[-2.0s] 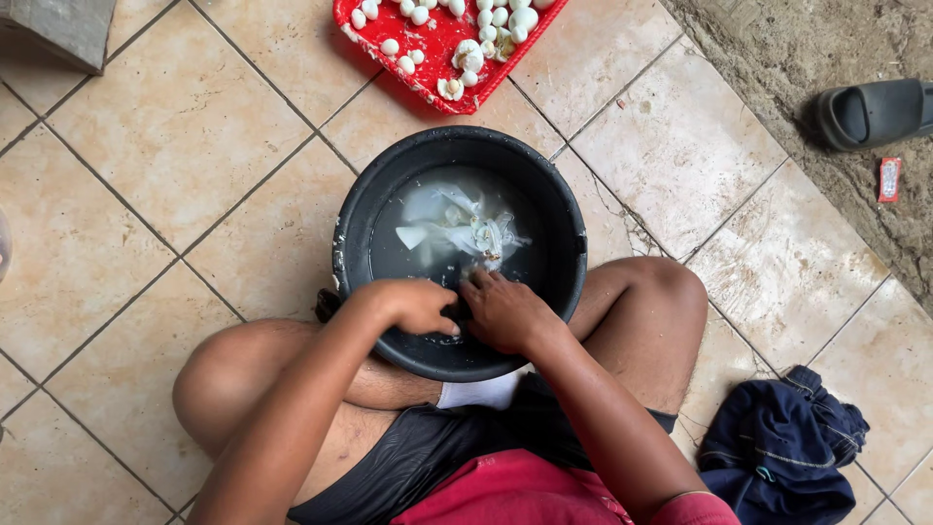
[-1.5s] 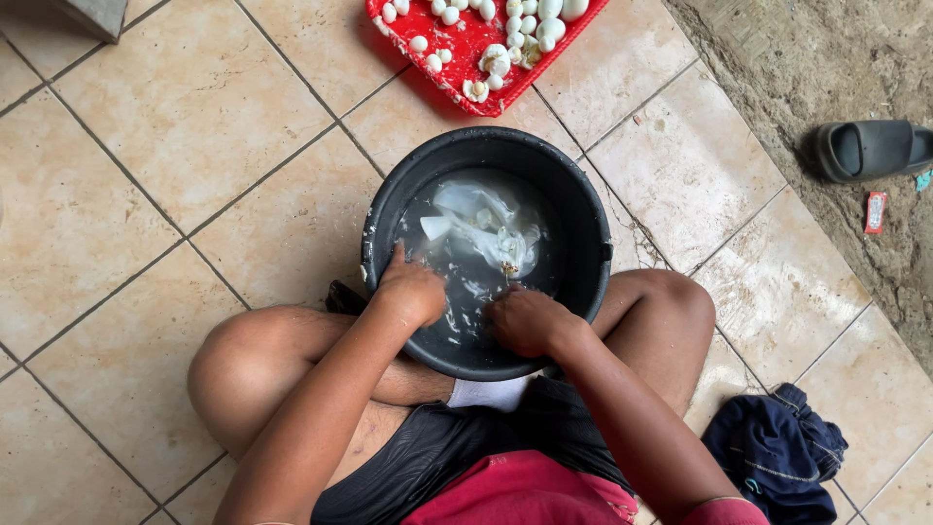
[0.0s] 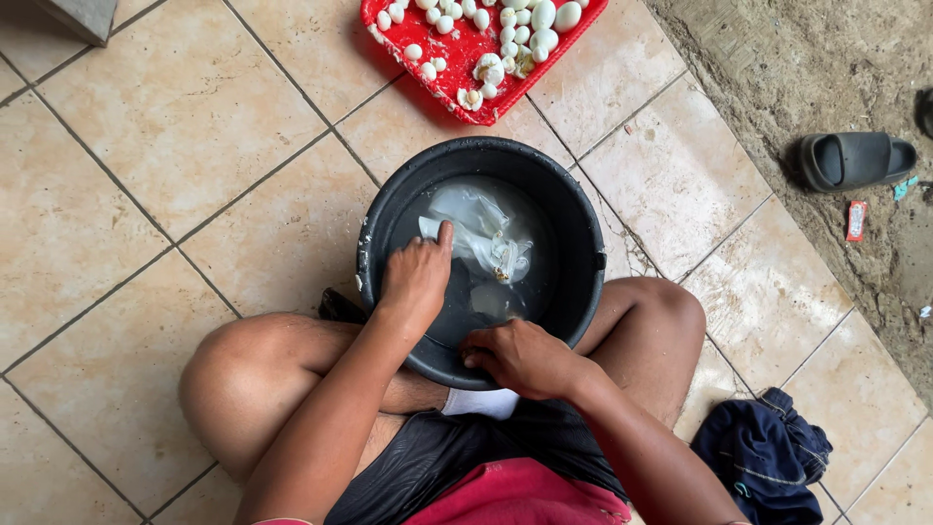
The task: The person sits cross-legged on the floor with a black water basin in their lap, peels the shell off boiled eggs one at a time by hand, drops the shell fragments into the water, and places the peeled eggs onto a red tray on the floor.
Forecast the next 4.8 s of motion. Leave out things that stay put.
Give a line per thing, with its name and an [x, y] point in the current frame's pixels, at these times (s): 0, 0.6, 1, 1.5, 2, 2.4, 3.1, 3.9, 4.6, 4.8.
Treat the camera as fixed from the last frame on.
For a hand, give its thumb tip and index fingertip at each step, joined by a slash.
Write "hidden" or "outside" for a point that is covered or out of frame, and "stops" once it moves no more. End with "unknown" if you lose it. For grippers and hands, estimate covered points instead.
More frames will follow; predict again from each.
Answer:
small boiled quail egg: hidden [525, 283] [541, 284] [530, 267] [551, 272] [556, 283] [556, 282] [587, 292] [587, 276] [571, 261]
left hand: [426, 272]/[441, 235] [521, 272]/[530, 266] [536, 275]/[545, 280] [532, 269]/[532, 262] [547, 271]/[552, 264] [554, 283]/[563, 273] [552, 279]/[566, 266] [587, 296]/[599, 274] [593, 280]/[586, 246] [572, 267]/[575, 245]
right hand: [471, 361]/[463, 351] [524, 295]/[532, 263] [534, 295]/[549, 274] [542, 280]/[546, 267] [562, 272]/[568, 267] [570, 280]/[572, 274] [575, 273]/[580, 269] [602, 287]/[608, 285] [612, 271]/[617, 266] [601, 276]/[602, 263]

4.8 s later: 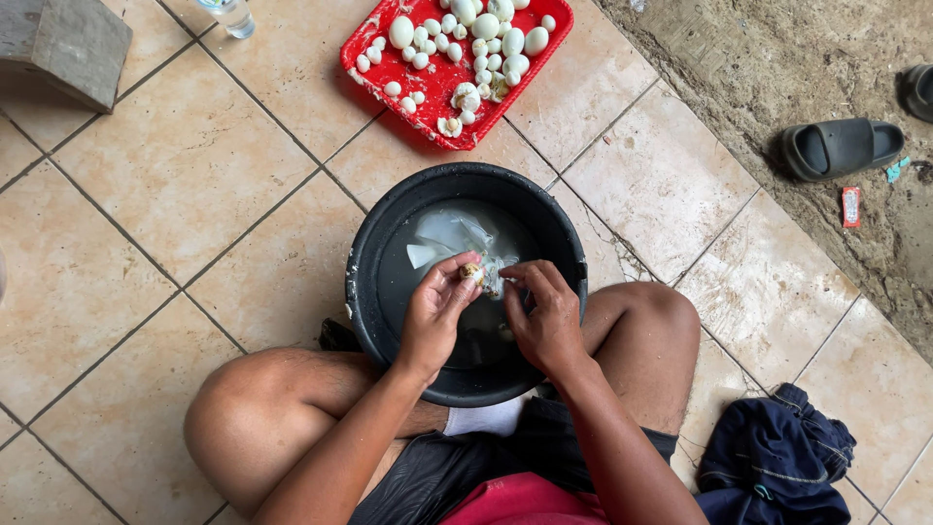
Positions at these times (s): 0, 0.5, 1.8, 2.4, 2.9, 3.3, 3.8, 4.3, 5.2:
small boiled quail egg: [472, 273] [497, 290] [500, 289] [493, 279] [498, 292] [499, 293] [500, 279] [492, 284] hidden
left hand: [472, 279]/[477, 256] [498, 301]/[493, 280] [507, 290]/[520, 278] [499, 290]/[504, 269] [503, 305]/[504, 278] [504, 305]/[505, 280] [498, 278]/[513, 259] [491, 293]/[496, 241] [472, 296]/[478, 286]
right hand: [504, 286]/[503, 272] [513, 295]/[512, 284] [517, 298]/[522, 294] [504, 288]/[510, 273] [536, 288]/[537, 279] [515, 292]/[518, 287] [515, 296]/[517, 289] [544, 269]/[544, 266] [595, 281]/[596, 277]

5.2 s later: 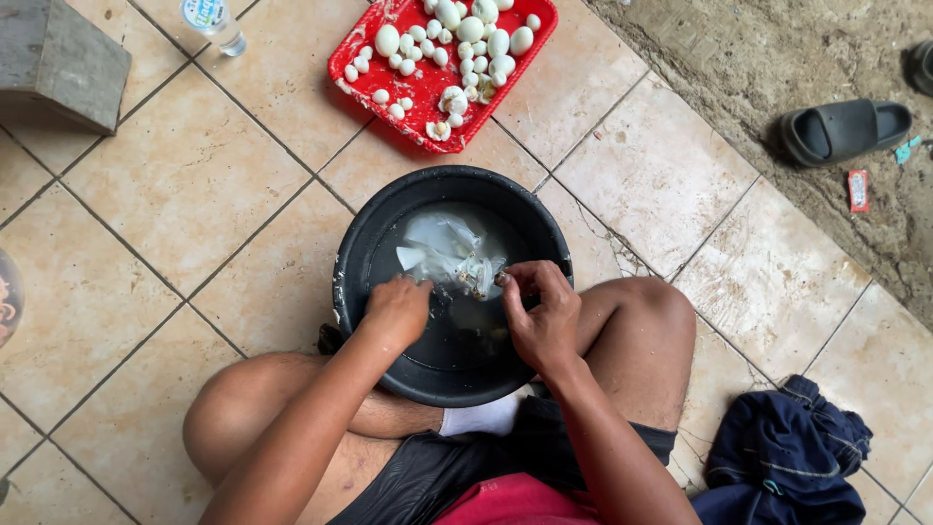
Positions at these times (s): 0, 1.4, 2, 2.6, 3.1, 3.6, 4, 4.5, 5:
small boiled quail egg: hidden [498, 287] [509, 286] [496, 271] [505, 272] [501, 228] [498, 190] [493, 138] [657, 168]
left hand: [419, 296]/[426, 286] [518, 265]/[548, 268] [519, 262]/[547, 261] [517, 267]/[522, 254] [519, 262]/[533, 251] [466, 295]/[472, 277] [485, 236]/[499, 246] [444, 154]/[459, 141] [488, 302]/[492, 292]
right hand: [508, 276]/[509, 272] [574, 287]/[566, 281] [554, 291]/[555, 282] [537, 287]/[535, 277] [547, 273]/[543, 261] [523, 302]/[530, 303] [519, 313]/[529, 304] [483, 359]/[475, 327] [467, 361]/[458, 340]

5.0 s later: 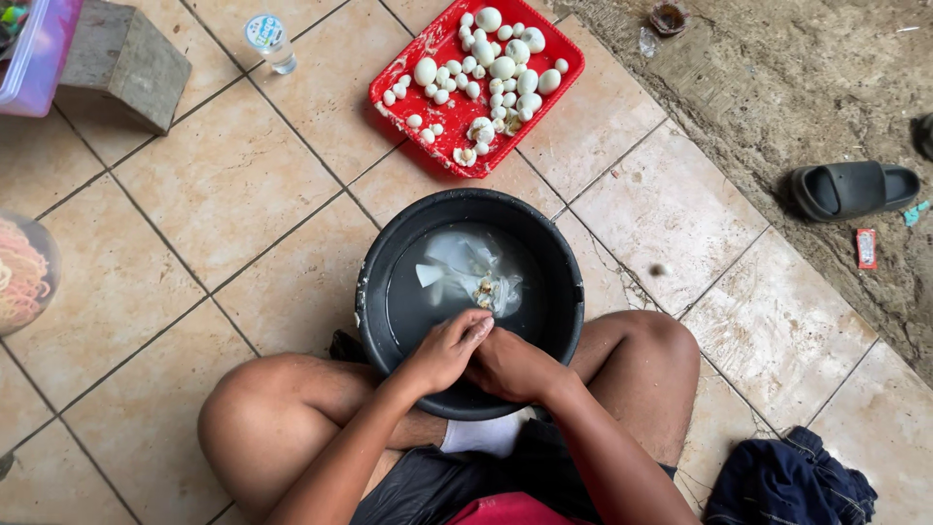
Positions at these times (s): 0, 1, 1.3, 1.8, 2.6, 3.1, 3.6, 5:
small boiled quail egg: [620, 214] [882, 306] hidden hidden [488, 64] stops
small boiled quail egg: hidden [556, 270] [541, 289] hidden hidden hidden hidden hidden
left hand: [484, 321]/[489, 313] [566, 276]/[557, 266] [556, 291]/[537, 285] [550, 310]/[532, 306] [501, 338]/[494, 343] [518, 345]/[501, 348] [531, 347]/[522, 355] [531, 339]/[528, 345]
right hand: [459, 373]/[453, 354] [880, 271]/[891, 277] [721, 129]/[716, 135] [586, 215]/[576, 211] [523, 307]/[519, 276] [545, 283]/[540, 268] [539, 284]/[537, 269] [555, 258]/[553, 254]

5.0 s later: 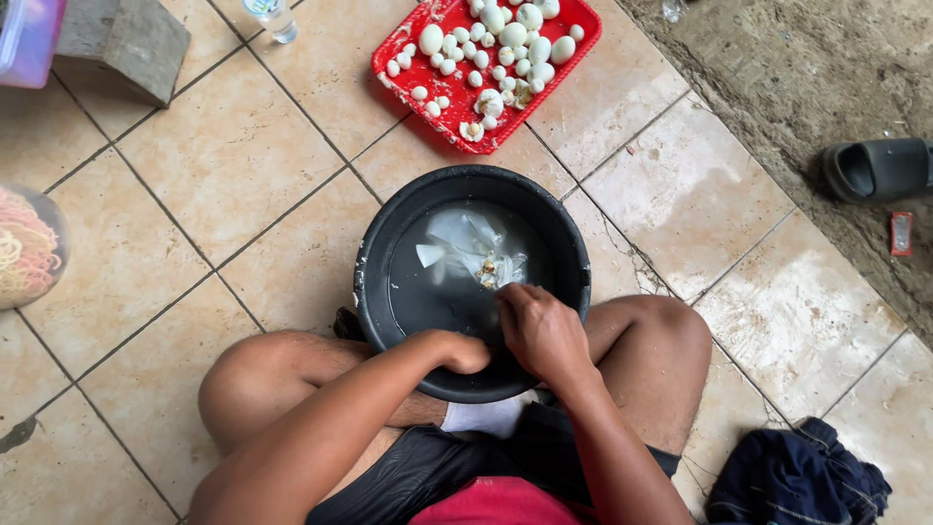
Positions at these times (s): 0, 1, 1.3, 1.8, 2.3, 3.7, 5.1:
left hand: [495, 361]/[496, 363] [461, 278]/[457, 271] [464, 274]/[472, 266] [455, 269]/[462, 261] [463, 282]/[471, 278] [462, 285]/[479, 270] [432, 267]/[462, 250]
right hand: [501, 304]/[502, 297] [448, 285]/[444, 259] [455, 283]/[466, 253] [458, 280]/[458, 256] [476, 280]/[478, 278] [469, 289]/[469, 277] [464, 278]/[466, 266]

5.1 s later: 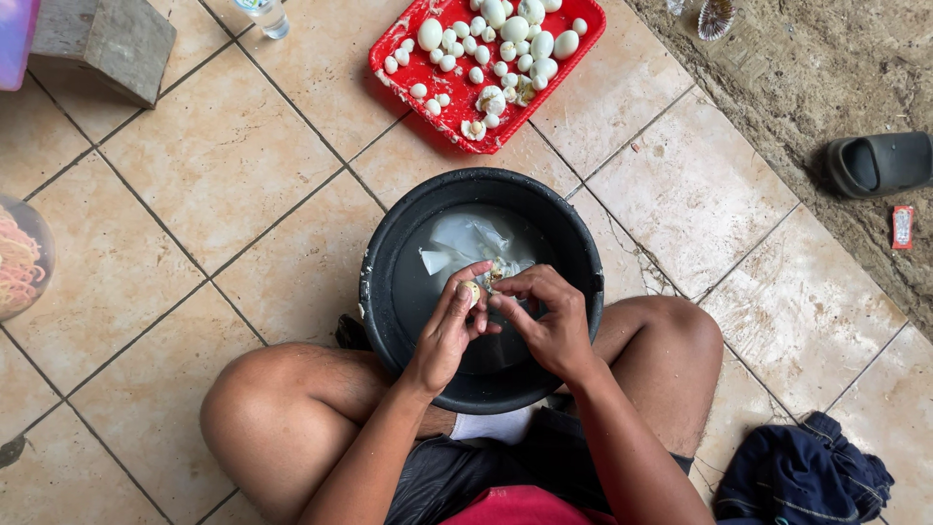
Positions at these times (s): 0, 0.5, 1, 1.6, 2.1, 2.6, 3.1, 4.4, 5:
small boiled quail egg: [469, 293] [487, 304] [491, 300] [483, 305] [474, 292] [472, 293] [484, 302] [476, 298] [468, 289]
left hand: [464, 288]/[492, 267] [490, 312]/[508, 293] [477, 298]/[500, 296] [490, 311]/[486, 293] [481, 294]/[496, 275] [473, 294]/[484, 263] [485, 306]/[495, 274] [472, 297]/[482, 266] [460, 291]/[466, 283]
right hand: [497, 298]/[499, 286] [499, 305]/[502, 294] [511, 301]/[512, 302] [498, 302]/[502, 295] [498, 299]/[497, 295] [486, 306]/[487, 288] [510, 284]/[515, 282] [512, 283]/[511, 283] [479, 304]/[481, 289]

